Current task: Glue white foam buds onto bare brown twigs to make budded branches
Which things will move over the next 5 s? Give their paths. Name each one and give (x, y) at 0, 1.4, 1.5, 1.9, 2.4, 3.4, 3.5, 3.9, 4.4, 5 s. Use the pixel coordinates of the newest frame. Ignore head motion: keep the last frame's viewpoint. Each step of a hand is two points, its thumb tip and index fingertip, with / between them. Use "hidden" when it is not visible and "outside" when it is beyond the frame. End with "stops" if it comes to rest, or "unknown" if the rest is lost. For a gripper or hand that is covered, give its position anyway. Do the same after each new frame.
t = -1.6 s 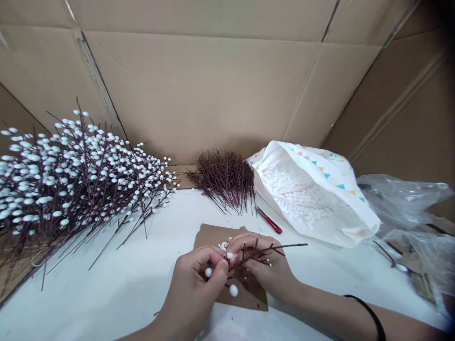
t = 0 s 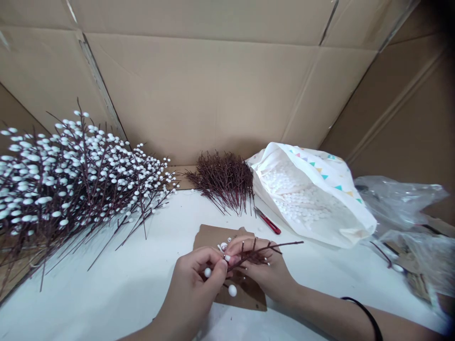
brown branching twig: (232, 267) (228, 259) (228, 259) (229, 258) (230, 264) (242, 292) (243, 294) (243, 298) stops
white foam bud: (227, 258) (228, 250) (228, 251) (229, 251) (230, 252) (246, 280) (248, 283) (247, 287) stops
white foam bud: hidden hidden hidden hidden (274, 213) (242, 270) (243, 274) (244, 277) stops
left hand: (226, 260)/(226, 280) (227, 249)/(225, 268) (227, 248)/(226, 267) (228, 248)/(226, 269) (229, 252)/(226, 272) (243, 276)/(238, 304) (244, 279)/(239, 304) (244, 280)/(238, 308) (245, 288)/(236, 311) (246, 285)/(235, 309)
right hand: (230, 261)/(230, 259) (303, 213)/(297, 214) (305, 217)/(301, 220) (300, 220)/(298, 225) (274, 214)/(273, 216) (245, 273)/(239, 273) (246, 277)/(241, 274) (246, 281)/(241, 278) (243, 285)/(242, 283) (242, 280)/(242, 275)

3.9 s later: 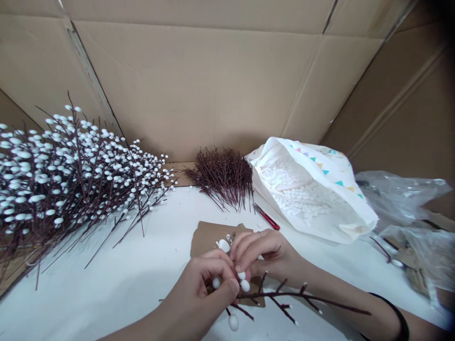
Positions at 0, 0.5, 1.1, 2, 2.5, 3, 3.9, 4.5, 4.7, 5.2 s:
brown branching twig: (241, 296) (241, 302) (241, 298) (234, 270) (226, 258) (211, 264) (216, 263) stops
white foam bud: (245, 285) (245, 289) (246, 287) (234, 257) (225, 247) (209, 245) (211, 250) (213, 251) stops
white foam bud: (242, 276) (241, 279) (240, 277) (226, 254) (217, 246) (203, 247) (205, 253) stops
left hand: (242, 278)/(235, 306) (243, 286)/(234, 309) (244, 283)/(233, 308) (236, 265)/(220, 277) (231, 255)/(227, 245) (223, 240)/(219, 256) (229, 248)/(224, 260) (229, 249)/(228, 257) stops
right hand: (244, 279)/(239, 276) (241, 283)/(239, 282) (240, 278)/(240, 273) (299, 217)/(301, 225) (314, 219)/(313, 224) (300, 210)/(298, 217) (253, 254)/(238, 253) (251, 260)/(234, 257) (253, 258)/(233, 256) (251, 258)/(231, 257)

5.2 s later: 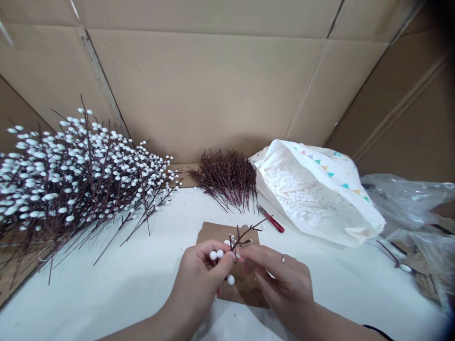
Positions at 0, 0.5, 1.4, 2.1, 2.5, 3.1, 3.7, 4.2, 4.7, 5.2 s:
brown branching twig: (225, 262) (227, 263) (218, 249) (211, 245) (212, 247) (211, 258) (210, 262) stops
white foam bud: (220, 254) (222, 254) (211, 243) (207, 238) (207, 239) hidden hidden hidden hidden hidden
white foam bud: (213, 255) (215, 256) (205, 245) (201, 240) (202, 241) hidden hidden hidden hidden hidden
white foam bud: hidden hidden hidden hidden (282, 203) (228, 239) (226, 241) (227, 243) stops
left hand: (235, 251)/(236, 259) (237, 252)/(237, 258) (229, 234)/(224, 245) (226, 230)/(221, 237) (224, 233)/(222, 242) (225, 246)/(225, 254) (221, 250)/(227, 260) (223, 249)/(227, 258) (222, 251)/(226, 264) (221, 251)/(224, 263)
right hand: (257, 257)/(238, 255) (261, 259)/(242, 256) (302, 211)/(300, 216) (296, 206)/(296, 211) (285, 202)/(284, 203) (234, 228)/(234, 240) (231, 233)/(232, 246) (230, 239)/(230, 246) (227, 245)/(229, 251) (229, 245)/(230, 249)

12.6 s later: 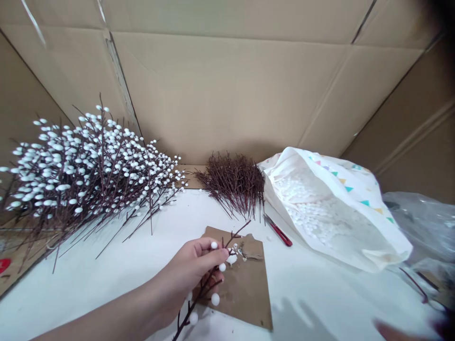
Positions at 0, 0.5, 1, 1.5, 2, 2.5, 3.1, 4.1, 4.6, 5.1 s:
brown branching twig: (205, 281) (205, 281) (205, 282) (206, 292) (205, 296) (206, 293) (206, 297) (208, 297) (210, 284) (210, 284)
white foam bud: (222, 267) (222, 267) (222, 268) (225, 276) (225, 275) (225, 277) (224, 273) (227, 274) (223, 268) (224, 268)
white foam bud: hidden hidden hidden (250, 257) (243, 260) (238, 260) (237, 258) (236, 259) hidden hidden
left hand: (233, 248)/(222, 260) (233, 247)/(225, 259) (235, 247)/(231, 262) (239, 254)/(230, 275) (239, 256)/(230, 274) (237, 254)/(221, 272) (235, 256)/(228, 271) (237, 254)/(225, 272) (231, 253)/(224, 263) (230, 254)/(220, 260)

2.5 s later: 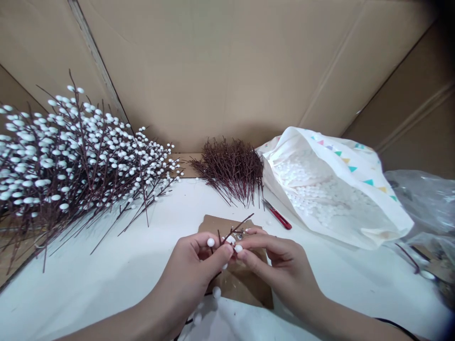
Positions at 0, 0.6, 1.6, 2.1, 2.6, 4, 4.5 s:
brown branching twig: (205, 284) (206, 288) (207, 288) (209, 274) (209, 275) (216, 284) (214, 287)
white foam bud: (225, 266) (223, 262) (227, 263) (223, 257) (223, 257) (232, 267) (231, 268)
left hand: (236, 242)/(220, 262) (235, 244)/(228, 260) (237, 243)/(225, 261) (231, 241)/(224, 252) (229, 243)/(219, 249) (238, 249)/(229, 259) (242, 251)/(232, 260)
right hand: (240, 253)/(236, 252) (238, 252)/(235, 254) (235, 253)/(231, 255) (314, 215)/(312, 222) (309, 207)/(305, 212) (244, 244)/(242, 246) (241, 246)/(239, 251)

